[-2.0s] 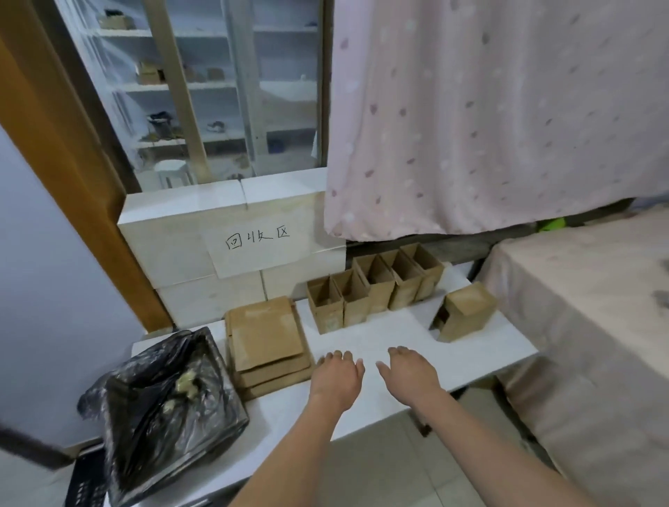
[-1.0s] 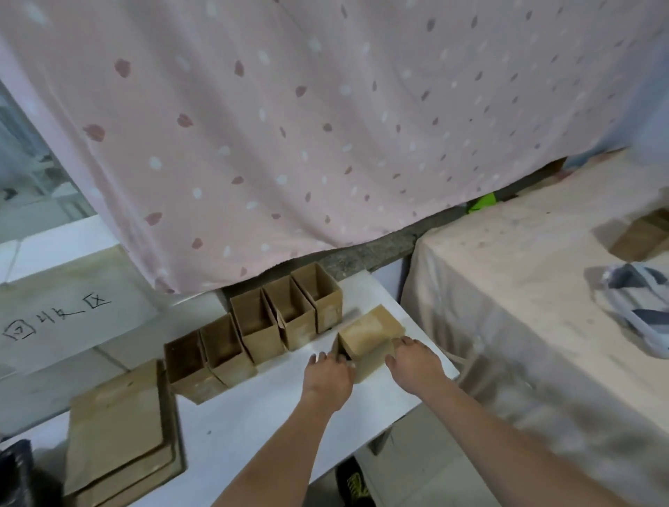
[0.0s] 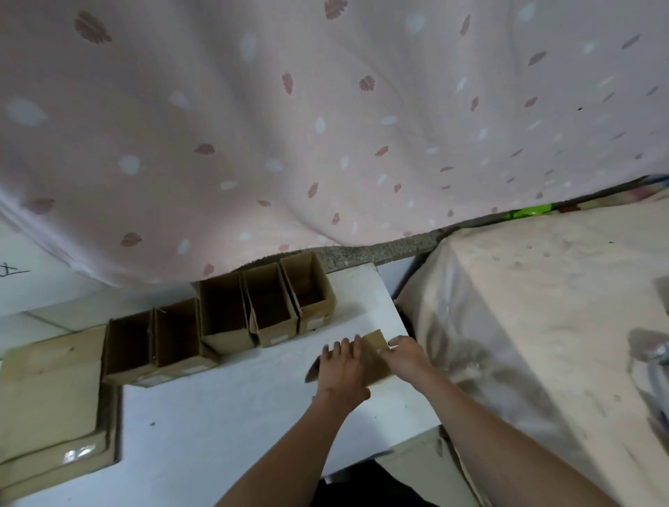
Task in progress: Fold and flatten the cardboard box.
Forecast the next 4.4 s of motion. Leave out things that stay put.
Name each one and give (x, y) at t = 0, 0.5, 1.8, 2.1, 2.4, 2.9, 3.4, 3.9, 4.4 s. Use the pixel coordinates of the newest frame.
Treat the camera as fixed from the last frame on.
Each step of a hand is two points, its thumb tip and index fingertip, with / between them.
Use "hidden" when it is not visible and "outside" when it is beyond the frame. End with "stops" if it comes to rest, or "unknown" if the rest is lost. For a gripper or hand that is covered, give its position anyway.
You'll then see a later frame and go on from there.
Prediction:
small brown cardboard box: (364, 356) (375, 348) (375, 394) (365, 367) (354, 370) (355, 370) (355, 370) (353, 367) (352, 362)
left hand: (365, 388)/(355, 333) (384, 380)/(363, 330) (354, 371)/(351, 383) (349, 376)/(331, 356) (327, 368)/(323, 347) (335, 379)/(332, 357) (354, 370)/(340, 374) (342, 363)/(335, 370) (332, 349)/(334, 350)
right hand: (380, 350)/(390, 343) (401, 325)/(412, 313) (392, 362)/(393, 375) (390, 344)/(386, 355) (400, 322)/(384, 343) (385, 340)/(381, 342) (366, 360)/(378, 351) (372, 352)/(379, 333) (391, 319)/(382, 337)

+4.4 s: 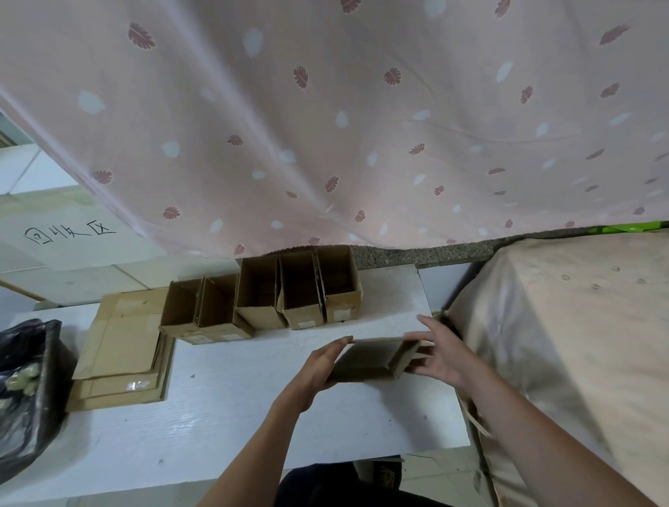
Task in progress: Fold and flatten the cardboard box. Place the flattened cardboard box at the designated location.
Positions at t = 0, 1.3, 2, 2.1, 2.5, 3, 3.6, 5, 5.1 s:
small brown cardboard box: (372, 360) (374, 369) (375, 370) (374, 372) (379, 380) (366, 397) (291, 478) outside outside
left hand: (345, 339)/(349, 341) (366, 378)/(359, 351) (368, 369)/(358, 344) (370, 374)/(361, 344) (372, 398)/(363, 355) (366, 425)/(352, 443) outside outside outside
right hand: (413, 321)/(402, 339) (385, 376)/(392, 351) (397, 370)/(419, 354) (404, 368)/(421, 362) (410, 369)/(417, 370) (399, 390)/(404, 384) (323, 455)/(328, 437) (27, 430)/(50, 412) (20, 418)/(42, 401)

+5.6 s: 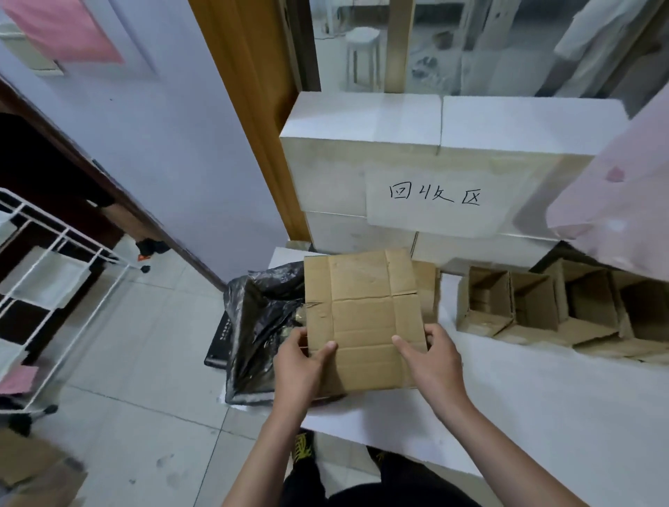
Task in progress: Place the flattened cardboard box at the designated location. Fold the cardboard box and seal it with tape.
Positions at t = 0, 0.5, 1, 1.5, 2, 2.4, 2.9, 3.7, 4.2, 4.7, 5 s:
small brown cardboard box: (365, 320) (340, 309) (364, 297) (394, 300) stops
left hand: (333, 339)/(319, 328) (305, 318)/(299, 308) (332, 302)/(324, 298) (369, 304)/(360, 306) (363, 299)/(360, 297) (383, 296)/(386, 269) (388, 292)/(381, 270) (393, 305)/(383, 304) (450, 404)/(444, 391) outside/(598, 505) outside
right hand: (395, 334)/(409, 331) (359, 331)/(372, 336) (383, 316)/(397, 320) (418, 315)/(428, 317) (415, 311)/(428, 316) (402, 301)/(418, 277) (399, 294)/(413, 278) (414, 313)/(432, 312) (482, 428)/(509, 443) outside outside

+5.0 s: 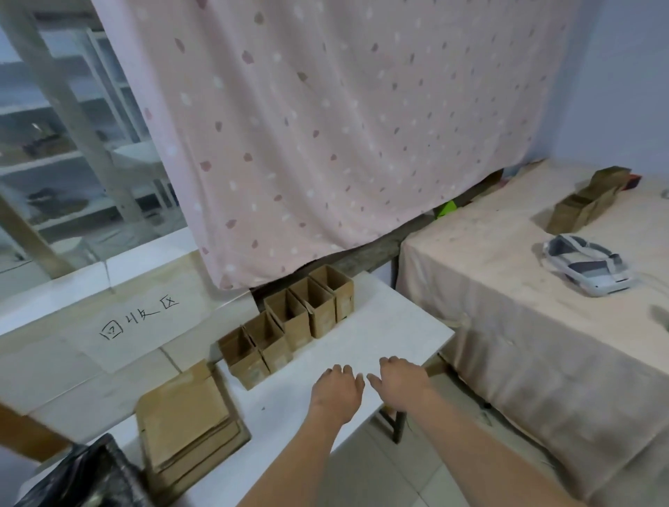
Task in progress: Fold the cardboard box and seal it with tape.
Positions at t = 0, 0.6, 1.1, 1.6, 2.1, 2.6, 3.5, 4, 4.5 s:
open cardboard box with taped bottom: (333, 292) (333, 292) (333, 292) (331, 279) (332, 282) (330, 284) (333, 287) (352, 296) (378, 310)
open cardboard box with loose flap: (314, 305) (314, 305) (314, 305) (311, 292) (312, 294) (312, 302) (313, 307) (328, 315) (349, 336)
left hand: (356, 371)/(345, 376) (349, 309)/(341, 315) (338, 285)/(334, 293) (332, 285)/(328, 294) (331, 284)/(322, 290) (336, 296)/(319, 314) (337, 298)/(312, 317) (355, 307)/(331, 319) (381, 330)/(357, 341)
right hand: (370, 369)/(386, 366) (366, 311)/(378, 310) (352, 281)/(360, 282) (339, 278)/(336, 274) (337, 270)/(333, 265) (327, 284)/(338, 264) (329, 290)/(343, 270) (356, 301)/(366, 284) (383, 315)/(394, 297)

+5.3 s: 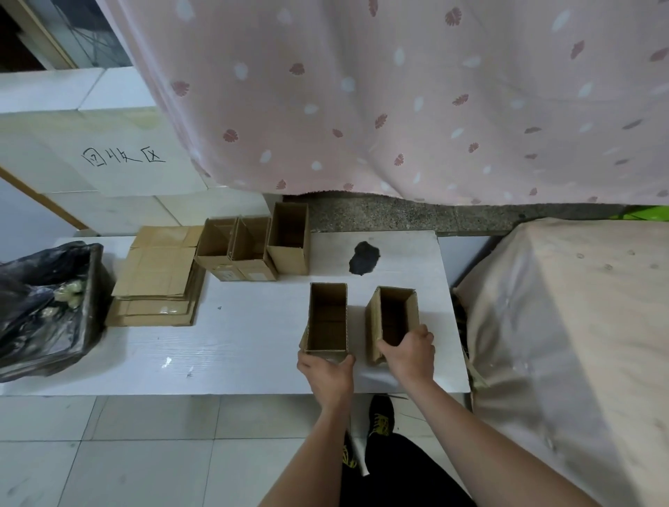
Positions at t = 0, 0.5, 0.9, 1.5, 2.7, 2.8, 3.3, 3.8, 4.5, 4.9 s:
open cardboard box with taped bottom: (392, 321) (405, 328) (425, 329) (436, 298) (418, 325) (417, 324) (420, 324) (427, 324) (408, 330) (412, 325)
left hand: (355, 356)/(306, 349) (382, 335)/(374, 363) (431, 325)/(418, 342) (438, 310)/(406, 301) (422, 346)/(402, 300) (426, 345)/(402, 300) (438, 338)/(403, 301) (437, 340)/(399, 301) (434, 337)/(432, 295) (431, 341)/(430, 296)
right hand: (378, 340)/(414, 332) (410, 328)/(416, 345) (438, 340)/(429, 350) (479, 294)/(501, 298) (414, 328)/(424, 313) (412, 325)/(422, 313) (418, 318)/(422, 326) (452, 304)/(456, 308) (454, 301)/(445, 313) (473, 291)/(460, 299)

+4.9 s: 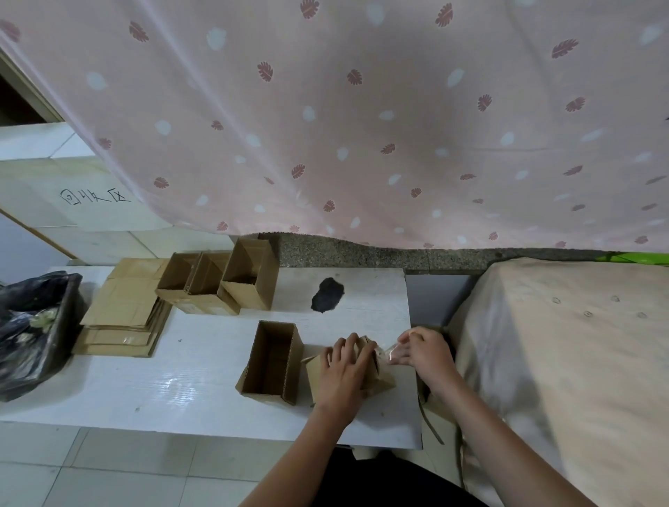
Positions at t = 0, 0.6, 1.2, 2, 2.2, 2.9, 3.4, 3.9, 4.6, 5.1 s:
open cardboard box with taped bottom: (350, 372) (369, 361) (363, 360) (363, 359) (364, 359) (361, 359) (363, 358) stops
strip of clear tape: (387, 354) (393, 332) (375, 349) (372, 352) (373, 351) (372, 355) (374, 358) (389, 349) (390, 343) (397, 342)
left hand: (370, 390)/(371, 341) (361, 386)/(350, 343) (372, 376)/(348, 336) (372, 371)/(348, 337) stops
right hand: (413, 339)/(398, 347) (421, 318)/(406, 325) (379, 343)/(376, 345) (380, 353)/(379, 351) (385, 343)/(380, 342) (383, 351)/(375, 332) (375, 357)/(374, 353) (404, 338)/(393, 316) (381, 349)/(381, 335) (394, 346)/(398, 339)

